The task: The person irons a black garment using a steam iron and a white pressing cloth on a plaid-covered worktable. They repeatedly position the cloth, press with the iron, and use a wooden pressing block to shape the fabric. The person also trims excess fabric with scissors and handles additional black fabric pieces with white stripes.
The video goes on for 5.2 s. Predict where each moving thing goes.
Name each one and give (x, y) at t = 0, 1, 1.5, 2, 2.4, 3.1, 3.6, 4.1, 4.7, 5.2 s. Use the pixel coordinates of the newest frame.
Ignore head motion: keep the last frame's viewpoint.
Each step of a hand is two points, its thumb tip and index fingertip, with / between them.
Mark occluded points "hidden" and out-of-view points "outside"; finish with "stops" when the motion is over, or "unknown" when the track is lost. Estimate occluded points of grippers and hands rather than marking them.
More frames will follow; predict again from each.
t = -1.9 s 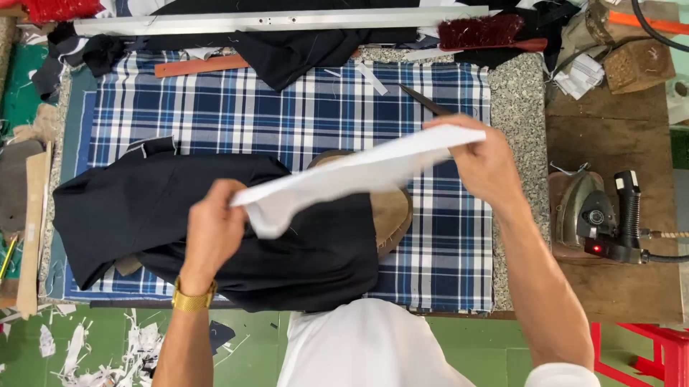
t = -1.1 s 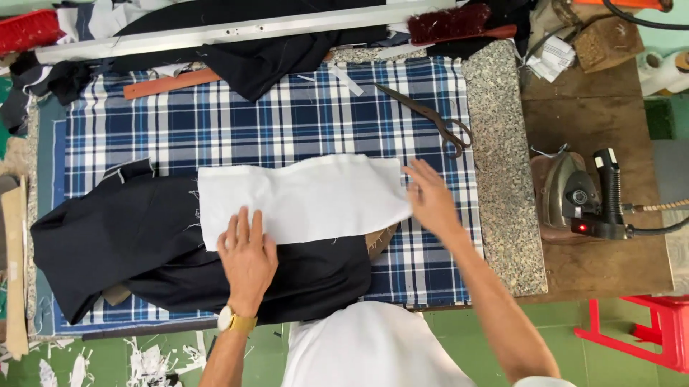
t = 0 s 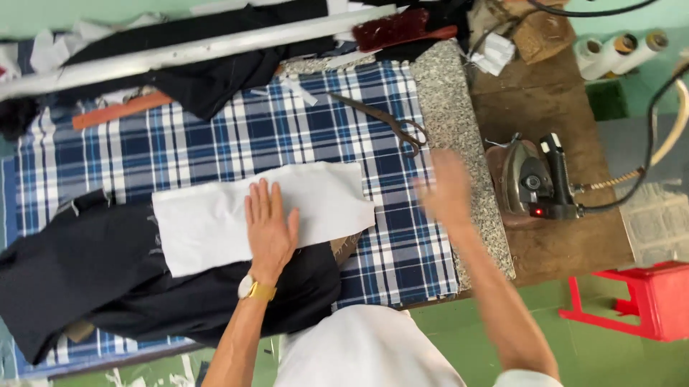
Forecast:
steam iron: (536, 181) (537, 190) (435, 214) (270, 211) (281, 197) (288, 196) (271, 204) (258, 205) (289, 193) (314, 186)
rectangular wooden pressing block: (79, 330) (79, 330) (79, 330) (79, 330) (79, 330) (79, 330) (76, 336) hidden hidden (87, 348)
left hand: (297, 210)/(275, 185) (309, 239)/(285, 218) (302, 285)/(296, 273) (263, 298)/(261, 291) (220, 276)/(218, 270) (90, 343)/(92, 341) (92, 317)/(62, 335) (93, 331)/(79, 336) (92, 325)/(84, 324) (134, 356)/(88, 368)
right hand: (413, 178)/(428, 151) (535, 168)/(546, 171) (418, 206)/(430, 181) (226, 240)/(259, 219) (239, 223)/(259, 211) (264, 203)/(289, 197) (239, 240)/(251, 222) (218, 233)/(242, 221) (248, 208)/(274, 197) (271, 192)/(287, 174)

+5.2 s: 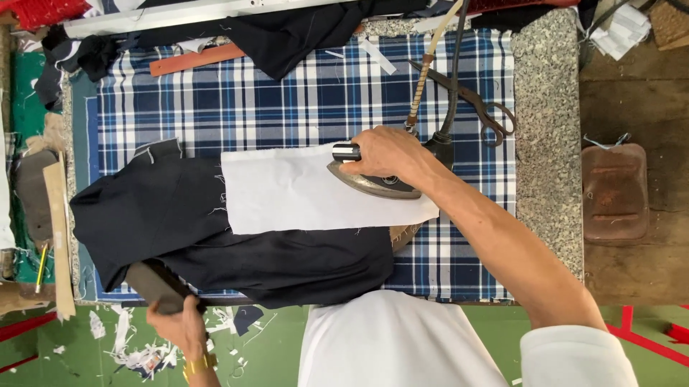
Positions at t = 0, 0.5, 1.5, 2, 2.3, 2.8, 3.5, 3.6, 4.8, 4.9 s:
steam iron: (390, 170) (401, 171) (580, 260) (650, 204) (634, 199) (644, 201) stops
rectangular wooden pressing block: (158, 285) (78, 321) (357, 176) (350, 175) stops
large tailor's scissors: (476, 102) (476, 102) (476, 102) (476, 102) (476, 102) (476, 102) (489, 82) (501, 81) stops
left hand: (196, 299)/(158, 302) (165, 370)/(144, 349) (338, 196)/(353, 175) (340, 195)/(351, 177) (337, 195)/(349, 178) (342, 197)/(346, 178) (341, 201)/(348, 179) (340, 202)/(346, 181) (348, 199)/(349, 180) (350, 198)/(349, 181)
right hand: (342, 169)/(358, 151) (355, 165)/(378, 163) (565, 226)/(584, 248) (655, 161)/(663, 189) (648, 158)/(654, 187) (581, 149)/(593, 148) (454, 122)/(480, 100) (461, 116)/(491, 97) (460, 208)/(472, 192) (460, 208)/(472, 192)

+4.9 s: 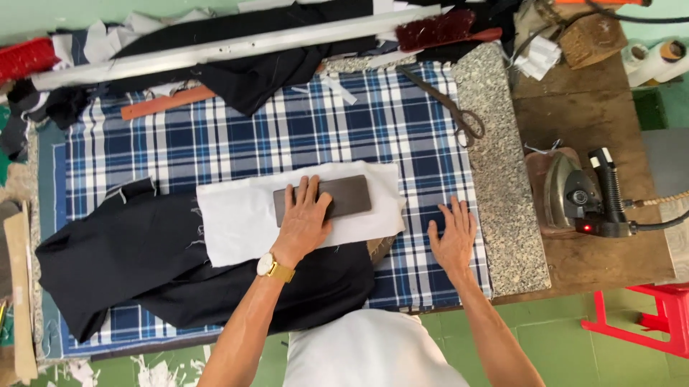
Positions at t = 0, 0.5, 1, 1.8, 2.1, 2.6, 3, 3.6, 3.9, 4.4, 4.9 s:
white pressing cloth: (300, 212) (300, 212) (300, 212) (299, 210) (417, 0) (422, 6) stops
rectangular wooden pressing block: (323, 200) (321, 199) (239, 140) (197, 146) stops
black garment: (199, 267) (199, 267) (199, 267) (199, 267) (199, 267) (199, 267) (209, 261) (197, 262) (189, 273) (181, 279) (191, 258)
round tan pressing pad: (380, 248) (380, 248) (380, 248) (380, 248) (380, 248) (360, 210) (359, 214) (388, 208) (439, 178) stops
left hand: (328, 222)/(326, 205) (328, 223)/(325, 207) (252, 164)/(251, 135) (217, 271)/(215, 265) (211, 286)/(207, 279) (314, 270)/(302, 271) (363, 273)/(339, 260) (309, 301)/(313, 286) (189, 359)/(186, 359) (184, 366)/(179, 346) (166, 346)/(165, 350)
right hand: (431, 221)/(440, 205) (432, 221)/(440, 206) (433, 220)/(441, 206) (369, 169)/(371, 166) outside (383, 206)/(390, 200) (362, 215)/(383, 210) (418, 203)/(433, 200) (482, 174)/(489, 167) (255, 223)/(255, 238) (260, 161)/(256, 172)

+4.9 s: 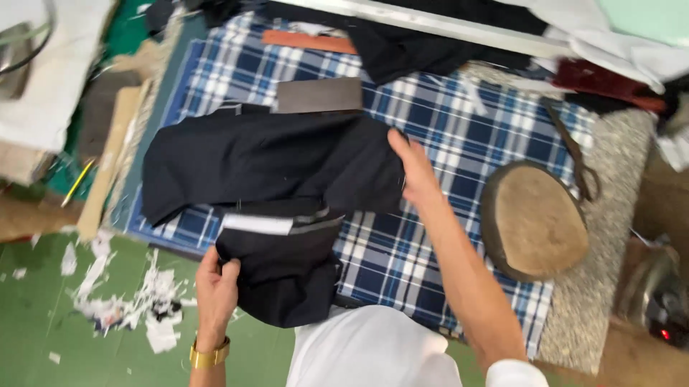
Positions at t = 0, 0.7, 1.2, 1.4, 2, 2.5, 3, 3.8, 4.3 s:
black garment: (280, 193) (350, 162) (357, 170) (349, 174) (382, 181) (394, 187) (391, 186) (365, 186) (369, 186)
round tan pressing pad: (535, 220) (535, 220) (528, 223) (537, 224) (507, 273) (479, 272) stops
left hand: (234, 262)/(233, 266) (333, 227)/(332, 219) (404, 238)/(399, 229) (415, 224)/(404, 225) (448, 207)/(443, 224) (440, 265)/(447, 256) (453, 247)/(462, 238) (457, 252)/(465, 245) (454, 259)/(460, 245)
right hand: (390, 132)/(374, 141) (584, 252)/(582, 245) (573, 255)/(567, 263) (586, 242)/(583, 255) (592, 277)/(584, 277) (563, 259)/(562, 248) (480, 268)/(486, 242) (476, 216)/(482, 189) (503, 236)/(516, 212)

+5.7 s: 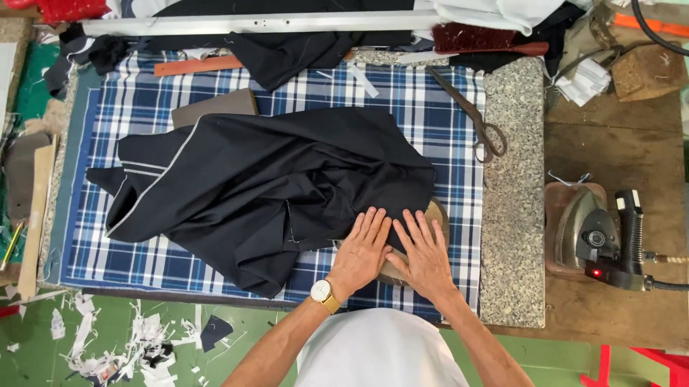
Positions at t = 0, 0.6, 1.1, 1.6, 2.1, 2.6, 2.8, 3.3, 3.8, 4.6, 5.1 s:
white pressing cloth: (495, 12) (495, 12) (495, 12) (487, 1) (516, 6) (441, 230) (440, 253) (455, 253) (442, 178) (418, 227) (411, 225)
black garment: (274, 191) (269, 189) (270, 187) (269, 191) (262, 188) (250, 188) stops
left hand: (393, 247)/(390, 218) (397, 249)/(391, 220) (403, 254)/(401, 226) (400, 256)/(399, 228) (401, 253)/(400, 226) (436, 264)/(425, 214) (436, 249)/(434, 217) (413, 216)/(417, 212) (357, 159)/(362, 159) (350, 233)/(353, 236) (414, 250)/(406, 216)
right hand: (387, 255)/(394, 222) (392, 247)/(395, 223) (496, 98)/(500, 87) (511, 28)/(511, 32) (536, 31)/(539, 16) (465, 209)/(464, 203) (466, 246)/(464, 229) (500, 236)/(502, 236) (508, 187)/(512, 191) (481, 287)/(487, 270) (607, 226)/(645, 201)

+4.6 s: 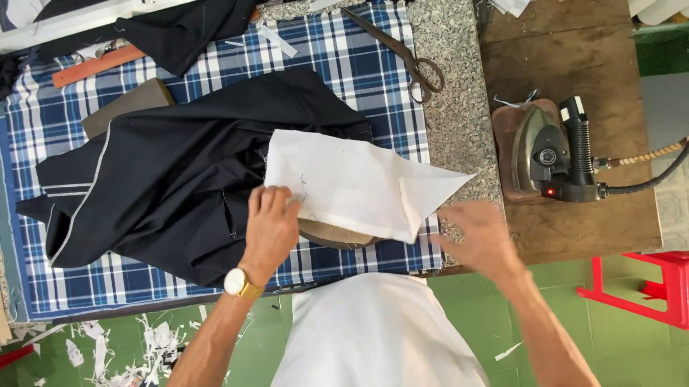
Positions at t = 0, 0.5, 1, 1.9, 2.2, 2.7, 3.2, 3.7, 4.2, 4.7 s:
white pressing cloth: (355, 185) (338, 188) (297, 188) stops
steam iron: (551, 155) (549, 153) (550, 170) (356, 183) (374, 176) (414, 206) (367, 225) (372, 232) (396, 251) (347, 205)
left hand: (290, 207)/(295, 209) (361, 209)/(346, 176) (314, 264)/(302, 247) (321, 245)/(315, 225) (322, 243)/(315, 224) (316, 248)/(314, 228) (272, 286)/(276, 277) (259, 265)/(263, 258) (264, 280)/(268, 271) (262, 278)/(268, 272)
right hand: (434, 231)/(435, 213) (557, 139)/(591, 104) (556, 138)/(571, 142) (310, 199)/(326, 182) (329, 183)/(347, 175) (377, 198)/(400, 200) (313, 239)/(333, 217) (330, 243)/(354, 236) (354, 229)/(386, 225) (307, 176)/(340, 177)

